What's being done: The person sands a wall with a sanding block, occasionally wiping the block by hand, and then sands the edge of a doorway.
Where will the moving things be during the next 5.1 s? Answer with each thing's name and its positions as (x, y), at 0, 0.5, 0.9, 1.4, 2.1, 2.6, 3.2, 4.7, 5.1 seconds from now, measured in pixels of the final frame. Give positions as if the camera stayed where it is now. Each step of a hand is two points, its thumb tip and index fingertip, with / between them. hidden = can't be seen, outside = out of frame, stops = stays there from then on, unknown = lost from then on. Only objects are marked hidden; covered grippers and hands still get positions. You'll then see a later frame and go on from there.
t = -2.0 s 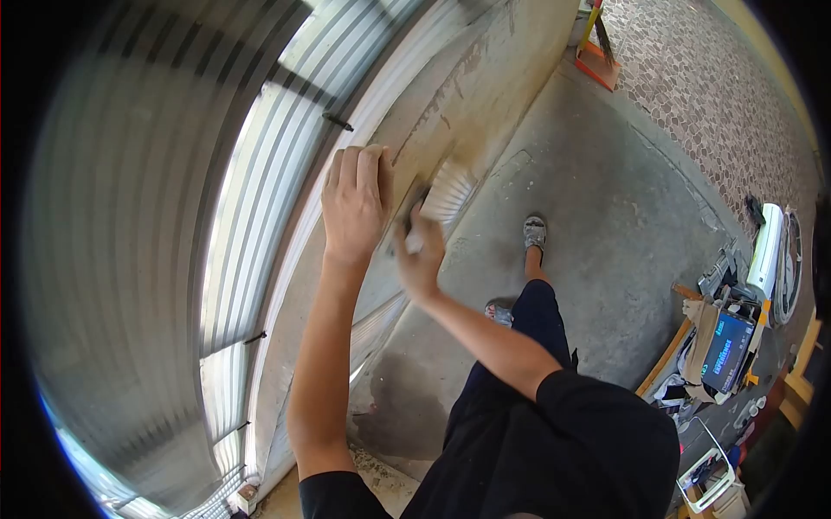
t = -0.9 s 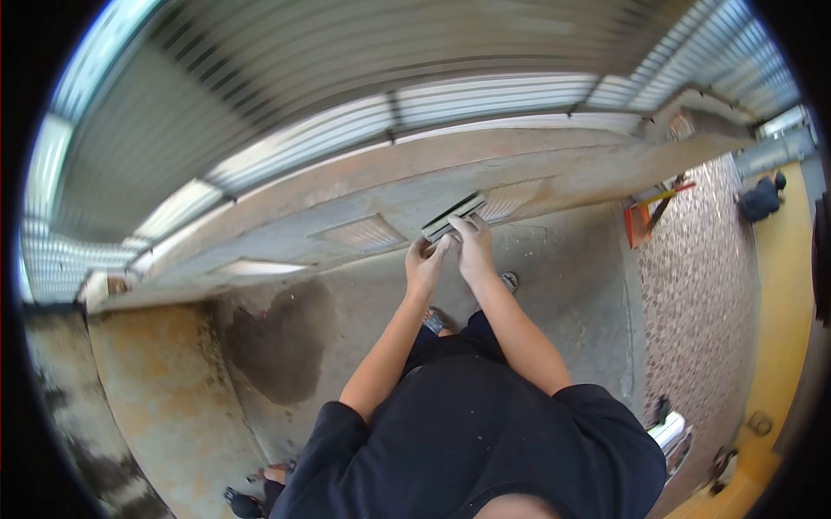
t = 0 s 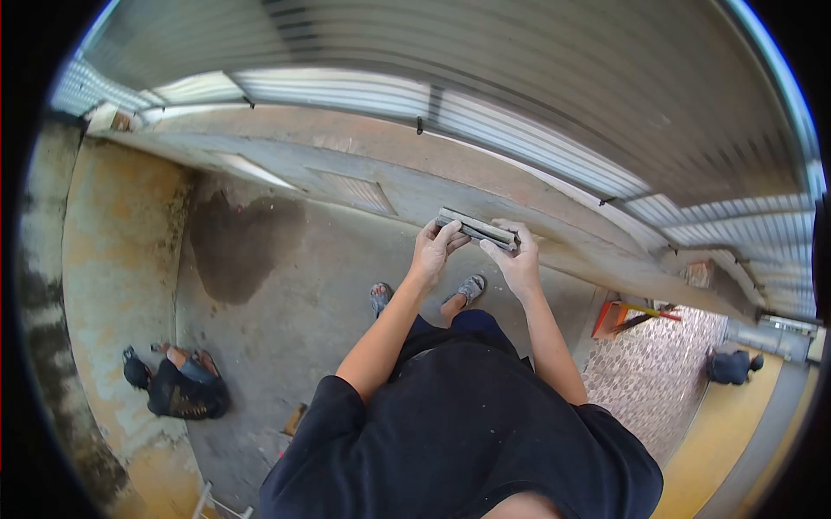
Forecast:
dark rectangular sanding block: (476, 230) (458, 228) (441, 227) (442, 205) (391, 184) (375, 168) (393, 177) (391, 188) (402, 194)
left hand: (455, 222)/(456, 217) (455, 223)/(458, 229) (435, 216)/(433, 218) (415, 195)/(424, 197) (405, 184)/(384, 185) (390, 165)/(365, 172) (387, 187)/(383, 175) (379, 181)/(377, 183) (393, 189)/(398, 192)
right hand: (487, 243)/(500, 223) (478, 249)/(472, 240) (463, 247)/(457, 236) (449, 218)/(451, 203) (397, 188)/(385, 168) (383, 168)/(374, 146) (412, 181)/(414, 166) (407, 202)/(407, 187) (421, 205)/(422, 194)

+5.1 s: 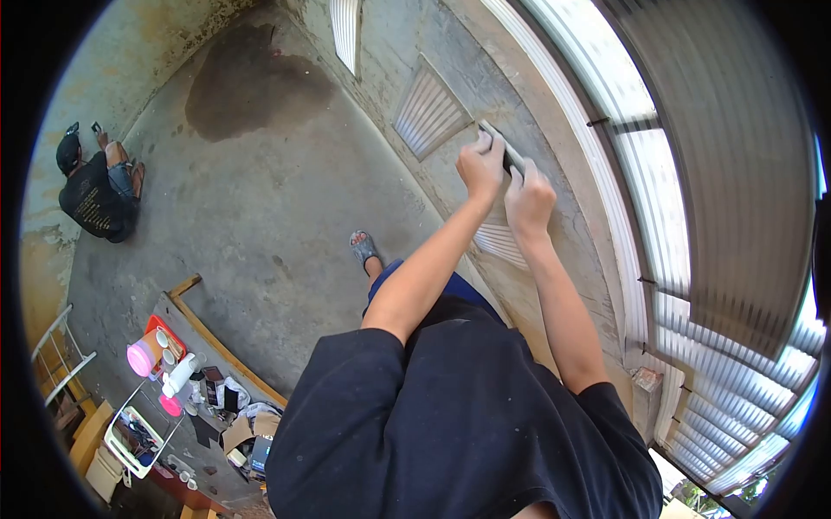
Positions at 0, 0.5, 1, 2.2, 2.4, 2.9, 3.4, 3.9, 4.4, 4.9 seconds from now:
dark rectangular sanding block: (506, 151) (495, 159) (509, 168) (479, 272) (490, 289) (533, 365) (530, 390) (529, 415) (537, 424) (579, 416)
left hand: (503, 140)/(497, 146) (487, 145)/(480, 149) (495, 146)/(488, 151) (480, 257)/(478, 259) (485, 273)/(485, 276) (516, 351)/(513, 353) (514, 389)/(508, 392) (516, 412)/(508, 413) (542, 420)/(541, 407) (638, 427)/(645, 431)
right hand: (518, 173)/(525, 165) (501, 174)/(505, 169) (509, 182)/(513, 179) (471, 287)/(499, 275) (485, 298)/(511, 293) (540, 370)/(544, 375) (535, 394)/(536, 390) (535, 421)/(533, 416) (541, 430)/(541, 424) (583, 421)/(580, 414)

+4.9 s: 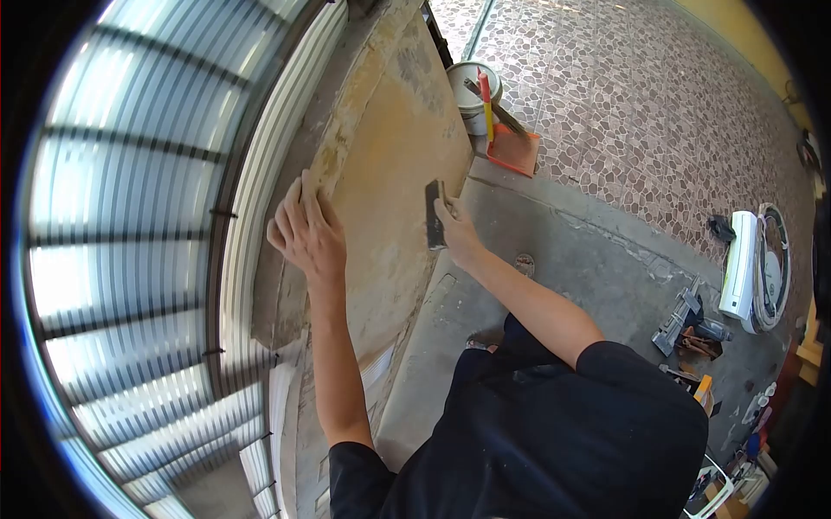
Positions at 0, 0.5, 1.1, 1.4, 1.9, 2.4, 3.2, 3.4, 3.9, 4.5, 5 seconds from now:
dark rectangular sanding block: (435, 214) (383, 99) (348, 163) (379, 78) (391, 36) (392, 34) (304, 258) (303, 260) (303, 320) (297, 326) (303, 312)
left hand: (322, 190)/(305, 172) (313, 190)/(306, 174) (264, 295)/(268, 281) (262, 304)/(260, 284) (263, 300)/(258, 278) (263, 291)/(259, 274) (363, 345)/(353, 351) (363, 364)/(354, 367) (353, 375)/(345, 380) stops
right hand: (436, 202)/(435, 200) (373, 107)/(384, 96) (343, 179)/(353, 154) (371, 84)/(382, 64) (384, 44)/(396, 27) (382, 45)/(393, 27) (303, 279)/(300, 255) (300, 277)/(298, 254) (309, 333)/(298, 327) (302, 337)/(289, 333) (307, 325)/(300, 313)

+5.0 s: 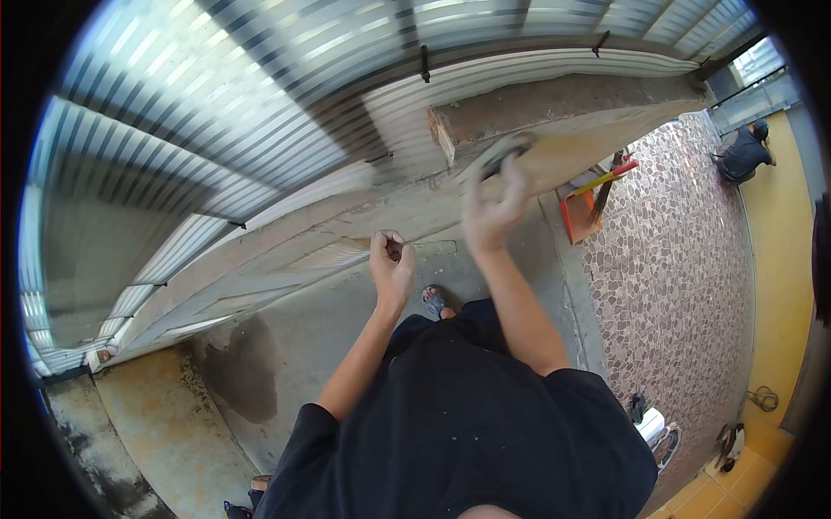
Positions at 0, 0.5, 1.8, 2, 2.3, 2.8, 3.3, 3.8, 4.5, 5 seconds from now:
dark rectangular sanding block: (500, 157) (426, 196) (448, 231) (448, 232) (453, 221) (448, 228) (450, 231) (432, 199) (427, 194) (412, 202)
left hand: (407, 245)/(399, 243) (393, 262)/(388, 261) (428, 258)/(415, 231) (444, 260)/(432, 230) (453, 248)/(439, 221) (446, 233)/(441, 226) (430, 244)/(441, 235) (417, 205)/(422, 204) (411, 204)/(421, 204) (397, 207)/(410, 210)
right hand: (475, 169)/(505, 157) (431, 198)/(461, 185) (462, 228)/(451, 197) (466, 230)/(448, 203) (458, 219)/(448, 198) (463, 243)/(438, 211) (471, 231)/(466, 233) (451, 187)/(450, 191) (444, 186)/(437, 196) (429, 189)/(421, 197)

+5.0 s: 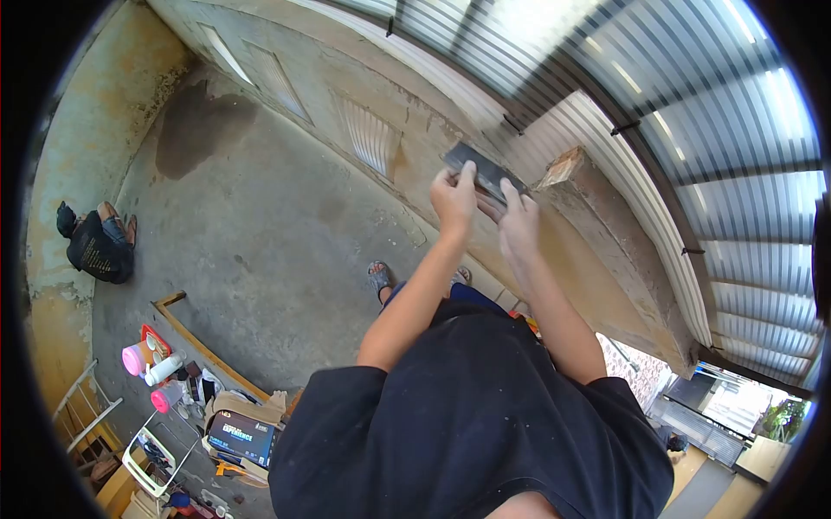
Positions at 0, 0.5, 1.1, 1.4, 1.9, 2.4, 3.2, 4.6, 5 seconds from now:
dark rectangular sanding block: (484, 174) (484, 170) (508, 196) (483, 172) (482, 169) (486, 171) (463, 147) (465, 148) (450, 138)
left hand: (473, 164)/(474, 177) (468, 155)/(469, 167) (496, 182)/(496, 194) (467, 161)/(466, 175) (464, 153)/(461, 166) (468, 155)/(467, 168) (450, 137)/(451, 154) (449, 133)/(452, 146) (436, 123)/(436, 136)
right hand: (507, 182)/(492, 180) (508, 181)/(492, 176) (530, 207)/(515, 203) (503, 185)/(489, 179) (504, 180)/(488, 175) (505, 180)/(491, 176) (486, 154)/(476, 155) (487, 151)/(477, 153) (475, 142)/(465, 144)

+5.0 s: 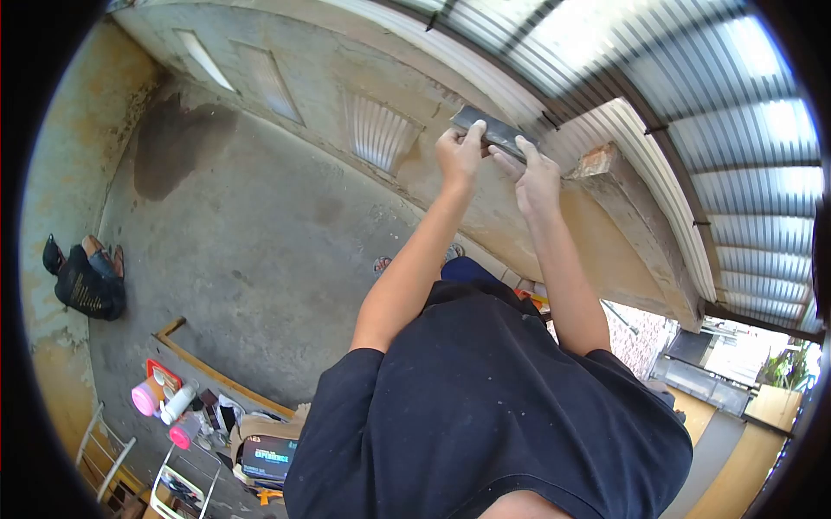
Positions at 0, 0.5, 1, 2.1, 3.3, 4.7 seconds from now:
dark rectangular sanding block: (495, 134) (485, 128) (503, 144) (475, 150) (442, 143) (491, 181)
left hand: (479, 119)/(480, 132) (472, 116)/(469, 125) (485, 133)/(486, 140) (464, 134)/(459, 148) (433, 135)/(422, 146) (490, 178)/(474, 185)
right hand: (521, 138)/(508, 139) (510, 133)/(498, 134) (522, 150)/(510, 148) (488, 154)/(479, 164) (543, 238)/(541, 248) (559, 233)/(560, 226)

